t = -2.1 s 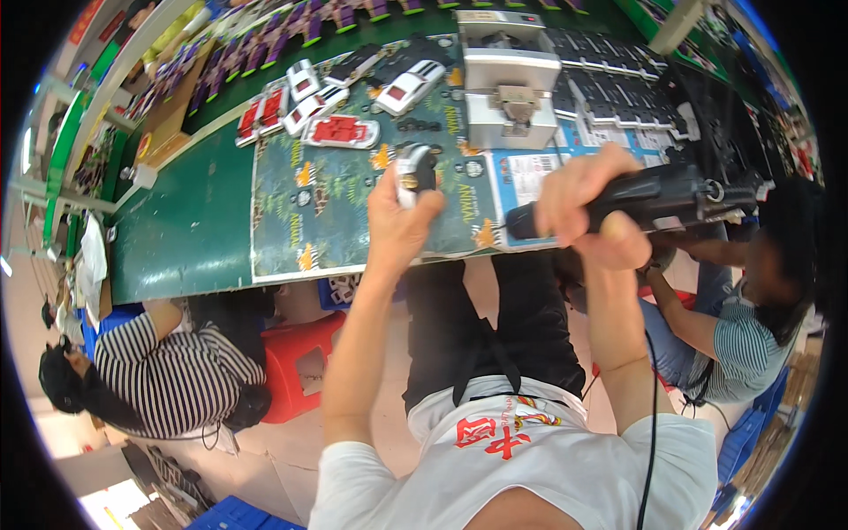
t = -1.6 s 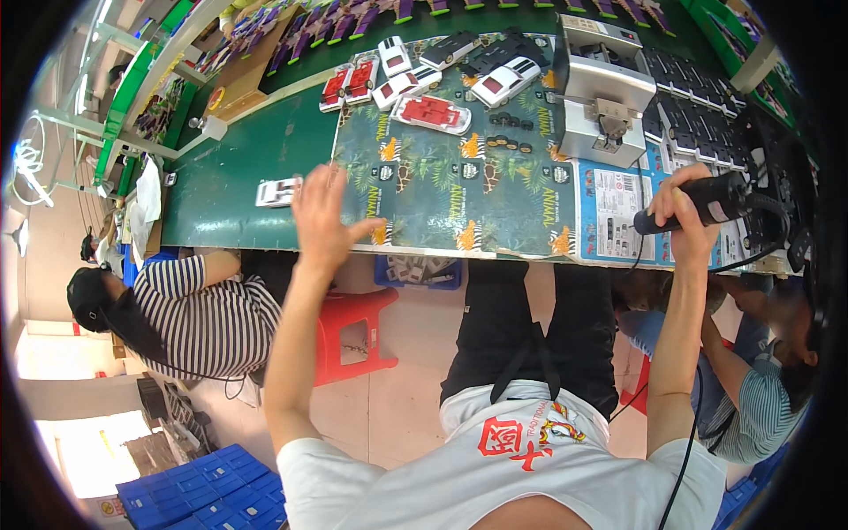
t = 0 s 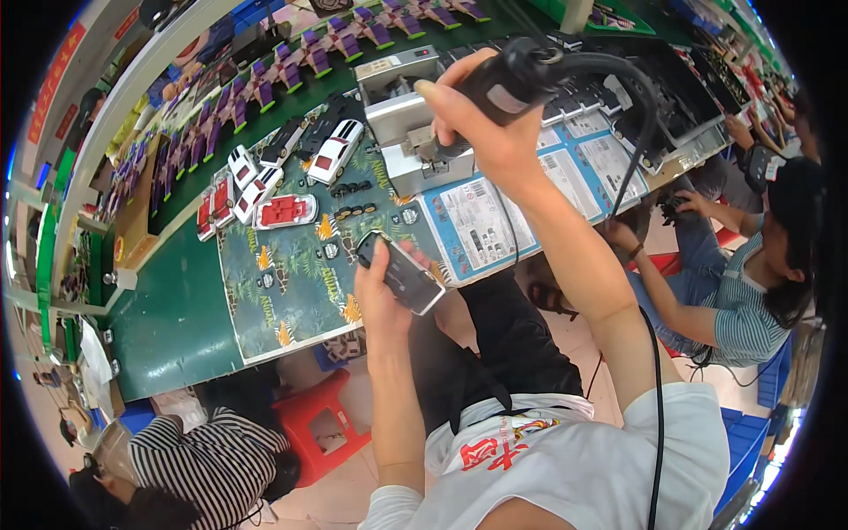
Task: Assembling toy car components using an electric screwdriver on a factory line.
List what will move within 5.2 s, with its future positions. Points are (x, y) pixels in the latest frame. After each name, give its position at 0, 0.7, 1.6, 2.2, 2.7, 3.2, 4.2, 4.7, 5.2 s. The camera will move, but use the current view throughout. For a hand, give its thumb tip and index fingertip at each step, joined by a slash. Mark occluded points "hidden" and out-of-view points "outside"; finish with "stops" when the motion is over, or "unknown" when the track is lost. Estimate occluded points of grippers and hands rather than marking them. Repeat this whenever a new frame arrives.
black electric screwdriver: (493, 95) (458, 80) (459, 178) (463, 191) (531, 127) (434, 80) (460, 239) (467, 240) (519, 237)
white toy car with black chassis: (401, 273) (414, 269) (419, 269) (418, 273) (400, 267) (384, 268) (384, 262) (384, 262) (382, 240)
left hand: (377, 244)/(388, 242) (410, 244)/(410, 238) (422, 247)/(419, 232) (423, 249)/(420, 236) (386, 246)/(383, 229) (392, 272)/(375, 232) (394, 267)/(373, 234) (394, 267)/(375, 231) (408, 262)/(385, 226)
right hand: (427, 94)/(440, 92) (388, 94)/(409, 100) (376, 211)/(396, 202) (379, 228)/(397, 212) (459, 130)/(463, 124) (369, 104)/(398, 112) (396, 284)/(418, 264) (396, 280)/(421, 261) (484, 255)/(478, 238)

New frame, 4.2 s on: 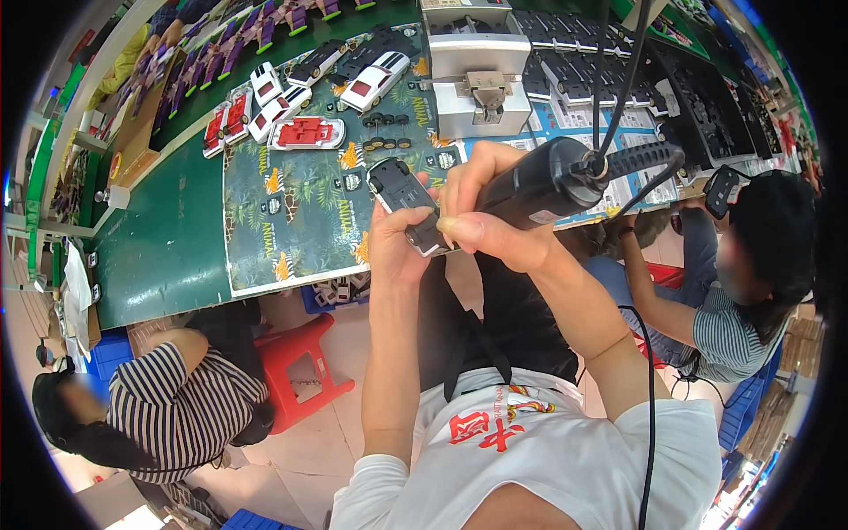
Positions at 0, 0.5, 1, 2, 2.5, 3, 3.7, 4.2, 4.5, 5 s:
black electric screwdriver: (530, 189) (536, 192) (595, 201) (669, 192) (670, 192) (681, 196) (546, 35) (577, 110) (534, 128) (516, 143)
white toy car with black chassis: (408, 205) (408, 206) (415, 181) (126, 263) stops
white toy car with black chassis: hidden hidden hidden (513, 67) (520, 69) (599, 83) (416, 226) (426, 226) (429, 227) (433, 232)
left hand: (422, 212)/(403, 173) (421, 212)/(406, 171) (448, 207)/(423, 165) (567, 83)/(542, 49) (566, 100)/(531, 41) (594, 94)/(573, 60) (400, 193)/(410, 192) (436, 203)/(431, 192) (445, 205)/(437, 190) (451, 212)/(445, 192)
right hand: (450, 223)/(474, 207) (451, 218)/(477, 205) (558, 211)/(549, 192) (634, 190)/(637, 188) (636, 192)/(638, 188) (648, 183)/(645, 181) (477, 26)/(491, 38) (507, 94)/(508, 96) (443, 130)/(458, 124) (422, 169)/(448, 158)

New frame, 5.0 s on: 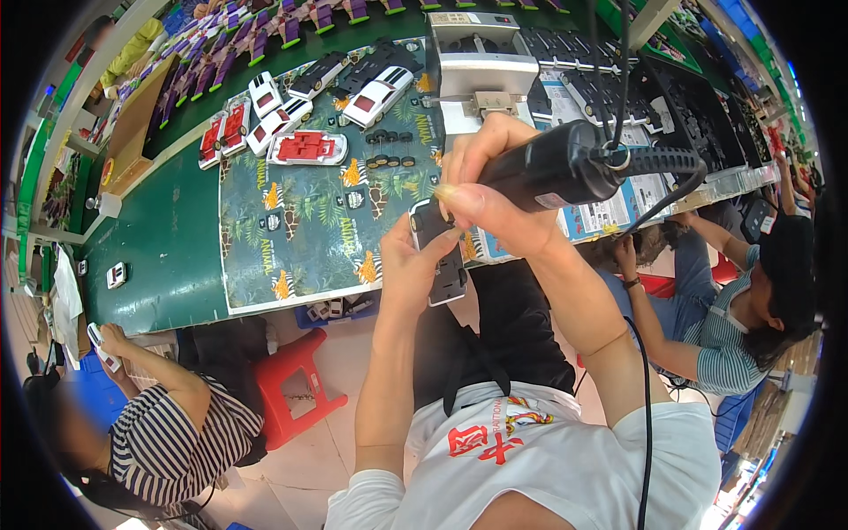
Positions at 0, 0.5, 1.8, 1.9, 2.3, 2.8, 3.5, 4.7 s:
black electric screwdriver: (537, 171) (542, 186) (607, 147) (602, 188) (554, 212) (551, 215) (609, 239) (650, 198)
white toy car with black chassis: (439, 252) (437, 253) (424, 238) (417, 239) (417, 240) (413, 237) (402, 234) (80, 269)
left hand: (457, 232)/(450, 212) (456, 232)/(448, 214) (424, 238)/(399, 186) (423, 236)/(395, 187) (421, 234)/(398, 188) (415, 227)/(399, 187) (430, 215)/(411, 178) (588, 110)/(561, 76)
right hand: (444, 195)/(467, 184) (453, 203)/(475, 186) (560, 128)/(550, 139) (544, 192)/(540, 188) (476, 241)/(490, 223) (474, 256)/(492, 232) (565, 265)/(554, 226) (614, 195)/(627, 184)

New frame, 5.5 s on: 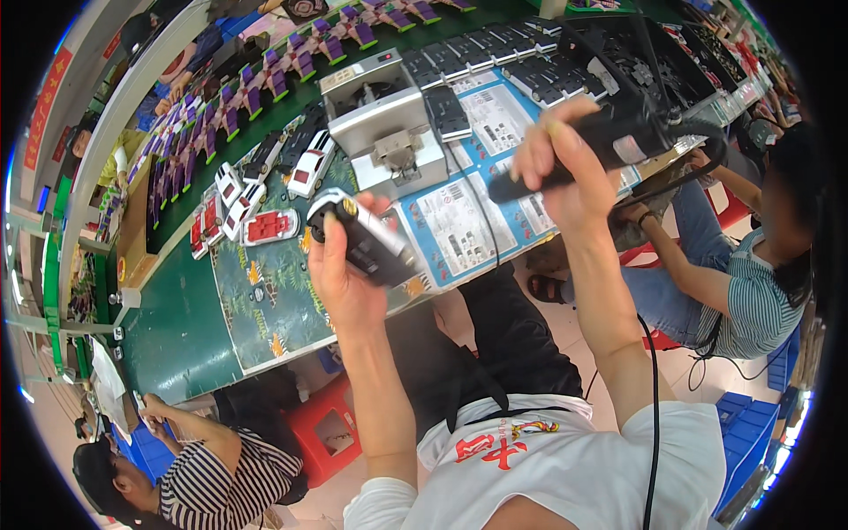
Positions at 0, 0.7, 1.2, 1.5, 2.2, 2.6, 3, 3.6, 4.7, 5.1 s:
black electric screwdriver: (596, 143) (368, 89) (407, 183) (404, 196) (425, 210) (453, 93) (386, 84) (446, 235) (438, 255) (553, 182)
white toy car with black chassis: (363, 238) (370, 280) (377, 285) (375, 291) (376, 293) (366, 280) (365, 282) (364, 280) (358, 281) (301, 306)
left hand: (341, 221)/(353, 201) (382, 249)/(383, 239) (399, 251)/(398, 238) (407, 258)/(398, 244) (408, 258)/(399, 242) (385, 265)/(373, 239) (384, 272)/(371, 240) (391, 271)/(365, 238) (369, 258)/(369, 239) (354, 322)/(317, 267)
right hand: (551, 132)/(550, 132) (319, 121)/(350, 128) (336, 207)/(357, 201) (334, 240)/(359, 226) (344, 249)/(367, 234) (372, 101)/(385, 102) (329, 117)/(358, 124) (379, 278)/(393, 260) (373, 303)/(394, 283) (526, 170)/(523, 168)

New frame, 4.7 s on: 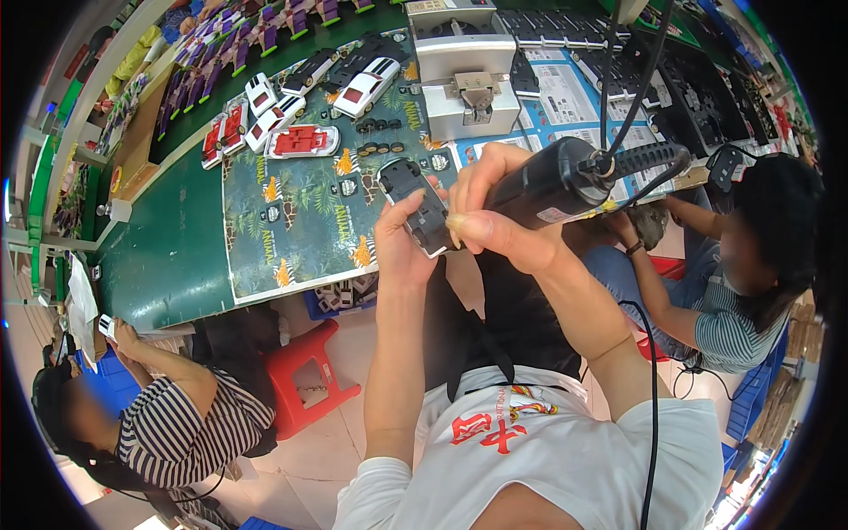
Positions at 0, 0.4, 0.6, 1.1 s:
black electric screwdriver: (541, 188) (638, 156) (646, 149) (640, 177)
white toy car with black chassis: (419, 207) (338, 227) (245, 246) (251, 183)
left hand: (415, 193)/(416, 175) (378, 261)/(351, 194) (282, 268)/(246, 211) (580, 79)/(567, 62)
right hand: (459, 225)/(480, 210) (619, 138)/(613, 137) (609, 130)/(615, 133) (587, 166)/(603, 157)

